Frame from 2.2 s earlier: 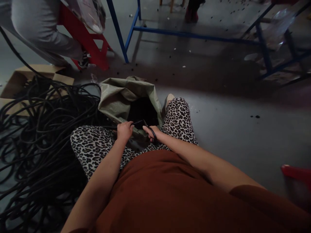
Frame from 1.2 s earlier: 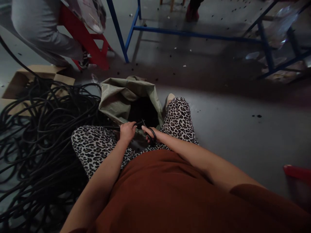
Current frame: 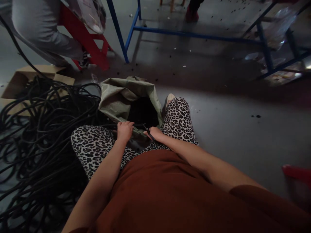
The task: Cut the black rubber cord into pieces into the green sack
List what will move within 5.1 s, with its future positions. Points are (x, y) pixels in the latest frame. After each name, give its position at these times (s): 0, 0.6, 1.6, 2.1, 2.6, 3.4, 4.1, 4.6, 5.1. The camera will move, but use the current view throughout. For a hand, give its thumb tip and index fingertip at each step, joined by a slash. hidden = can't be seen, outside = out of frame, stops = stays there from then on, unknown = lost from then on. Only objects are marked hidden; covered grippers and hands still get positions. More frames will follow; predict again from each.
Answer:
right hand: (142, 133)/(148, 136) (141, 130)/(145, 134) (141, 126)/(142, 134) (141, 126)/(142, 133) (143, 127)/(145, 133) (144, 127)/(146, 133) (141, 127)/(143, 133) (142, 127)/(144, 133) (144, 129)/(146, 135)

